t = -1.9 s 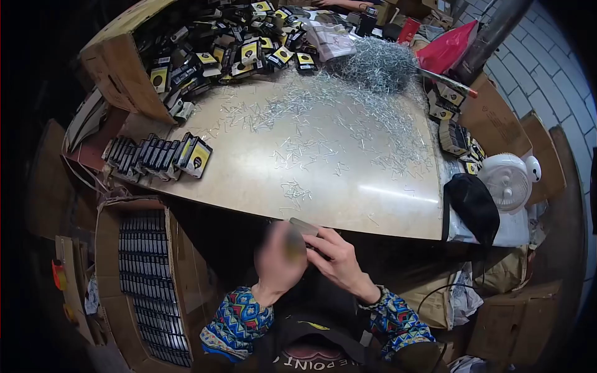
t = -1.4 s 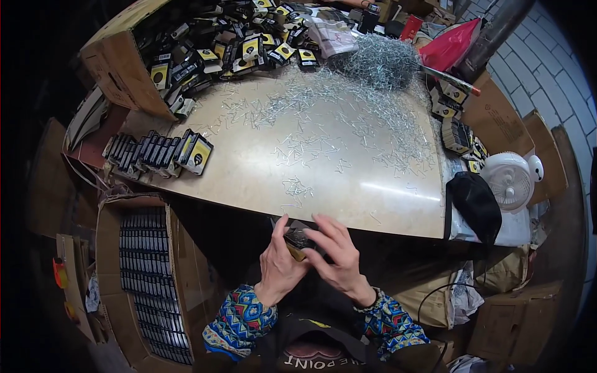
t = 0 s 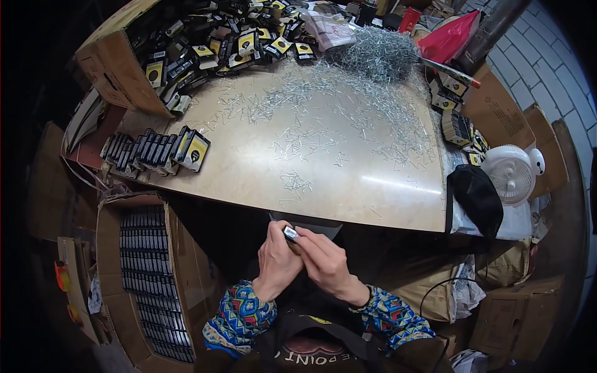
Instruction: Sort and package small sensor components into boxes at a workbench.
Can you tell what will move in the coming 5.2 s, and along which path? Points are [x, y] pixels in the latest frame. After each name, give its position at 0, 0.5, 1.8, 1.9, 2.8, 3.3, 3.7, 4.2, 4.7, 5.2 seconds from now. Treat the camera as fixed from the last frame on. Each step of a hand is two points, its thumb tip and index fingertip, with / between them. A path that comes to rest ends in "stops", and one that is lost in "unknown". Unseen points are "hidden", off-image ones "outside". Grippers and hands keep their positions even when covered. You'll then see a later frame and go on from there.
small black and yellow box: [292, 238] [301, 173] [204, 150] stops
small black and yellow box: hidden hidden [225, 102] [215, 170] [293, 282] [290, 276] [286, 283] [289, 262] [301, 235] [311, 221]
left hand: [301, 241]/[286, 226] [299, 183]/[291, 159] [241, 97]/[226, 93] [210, 144]/[215, 145] [292, 276]/[291, 265] [305, 281]/[283, 262] [291, 290]/[280, 269] [298, 268]/[281, 239] [305, 255]/[280, 221] [308, 253]/[280, 217]
right hand: [300, 245]/[299, 233] [315, 190]/[314, 169] [356, 165]/[360, 147] [350, 164]/[348, 146] [327, 248]/[312, 239] [305, 278]/[293, 260] [301, 290]/[290, 279] [301, 263]/[297, 255] [325, 224]/[323, 219] [338, 203]/[338, 199]

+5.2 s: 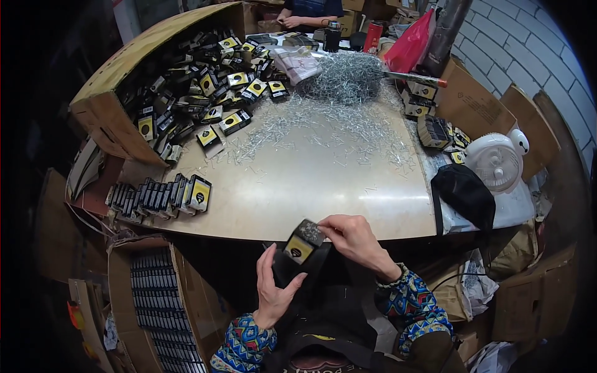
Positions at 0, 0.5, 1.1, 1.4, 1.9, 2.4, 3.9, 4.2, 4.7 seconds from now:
small black and yellow box: [301, 245] [287, 255] [285, 249] [286, 230] [261, 210] [239, 191] [298, 302] stops
left hand: [304, 275]/[273, 246] [302, 265]/[276, 237] [299, 257]/[266, 226] [296, 243]/[267, 209] [257, 160]/[270, 138] [238, 177]/[238, 174] [295, 292]/[294, 289] stops
right hand: [323, 225]/[323, 222] [303, 245]/[299, 234] [303, 251]/[301, 237] [328, 206]/[325, 204] [345, 185]/[347, 178] [270, 186]/[272, 171] [305, 190]/[300, 175] [319, 179]/[314, 166] [270, 215]/[270, 194]

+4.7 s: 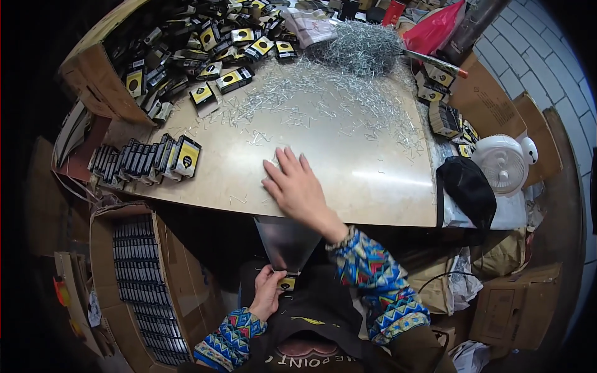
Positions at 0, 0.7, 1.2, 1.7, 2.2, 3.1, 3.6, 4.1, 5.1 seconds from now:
small black and yellow box: [287, 282] [284, 278] [281, 274] [277, 249] [281, 251] [285, 253] [286, 238] [194, 168] [194, 168]
small black and yellow box: [202, 97] [202, 97] [202, 97] [202, 97] [202, 97] [202, 97] [202, 97] [211, 96] [246, 267]
bunch of small metal pins: hidden hidden hidden hidden hidden [270, 92] [270, 92] [289, 94] [325, 144]
left hand: [284, 272]/[281, 267] [293, 284]/[284, 268] [293, 292]/[274, 259] [293, 258]/[267, 230] [294, 254]/[274, 233] [295, 257]/[280, 235] [295, 245]/[281, 218] [199, 109]/[216, 90] [241, 257]/[243, 251]
right hand: [267, 184]/[268, 160] [300, 259]/[289, 251] [294, 267]/[292, 261] [303, 252]/[303, 238] [291, 251]/[289, 239] [296, 251]/[294, 240] [299, 238]/[296, 230] [273, 121]/[276, 107] [300, 170]/[300, 148]

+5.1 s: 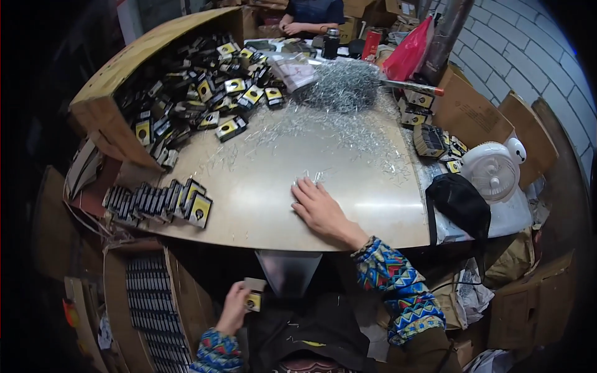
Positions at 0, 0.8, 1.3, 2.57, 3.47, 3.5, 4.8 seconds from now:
small black and yellow box: [253, 297] [291, 305] [274, 309] [276, 291] [283, 273] [277, 264] [224, 213]
small black and yellow box: [230, 129] [230, 129] [230, 129] [230, 129] [230, 129] [230, 129] [223, 261]
bunch of small metal pins: [312, 182] [283, 295] hidden hidden hidden hidden hidden
left hand: [248, 289]/[250, 283] [296, 307]/[291, 296] [290, 317]/[268, 298] [292, 295]/[272, 275] [288, 280]/[274, 258] [283, 275]/[271, 250] [215, 249]/[227, 245]
right hand: [296, 207]/[294, 187] [310, 286]/[299, 281] [287, 316]/[282, 304] [289, 294]/[284, 282] [289, 274]/[285, 267] [287, 267]/[282, 260] [316, 184]/[314, 181]

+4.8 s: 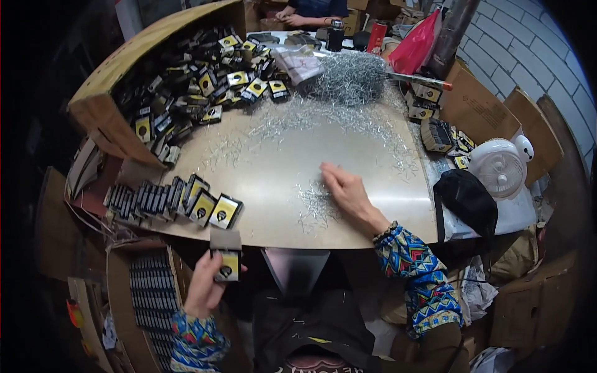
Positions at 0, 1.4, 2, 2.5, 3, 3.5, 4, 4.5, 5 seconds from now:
small black and yellow box: [226, 261] [282, 310] [279, 295] [279, 289] [205, 225] [210, 208] stops
small black and yellow box: [169, 154] [169, 154] [169, 154] [169, 154] [169, 154] [188, 143] [211, 130] [272, 179] [295, 188]
left hand: [217, 250]/[229, 245] [292, 320]/[272, 296] [295, 301]/[273, 283] [289, 295]/[272, 280] [207, 222]/[194, 212] [175, 158]/[175, 153] [202, 147]/[204, 139] [276, 205]/[266, 196] [294, 197]/[280, 172]
right hand: [319, 180]/[317, 177] [305, 313]/[296, 302] [290, 307]/[285, 295] [286, 294]/[283, 288] [241, 231]/[236, 193] [236, 162]/[238, 144] [312, 174]/[308, 157] [324, 190]/[323, 172] [325, 198]/[321, 182]

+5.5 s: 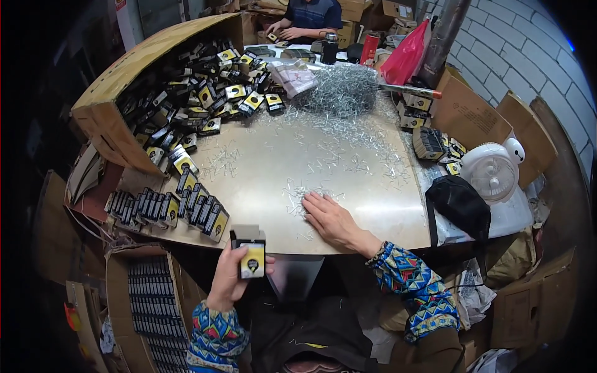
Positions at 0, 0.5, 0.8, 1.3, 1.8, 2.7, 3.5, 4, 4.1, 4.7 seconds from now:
small black and yellow box: [251, 257] [270, 309] [296, 314] [294, 313] [283, 318] [284, 285] [288, 285] [285, 282] [283, 281] [282, 278]
left hand: [247, 246]/[251, 232] [264, 298]/[268, 294] [289, 304]/[292, 298] [307, 319]/[287, 297] [295, 325]/[276, 299] [300, 293]/[275, 271] [300, 294]/[279, 265] [299, 291]/[268, 260] stops
right hand: [308, 217]/[304, 201] [282, 206]/[280, 186] [276, 250]/[274, 231] [295, 291]/[287, 280] [298, 304]/[294, 297] [290, 294]/[286, 278] [295, 275]/[296, 268] [300, 272]/[295, 266] [297, 283]/[289, 277] [292, 285]/[288, 274]

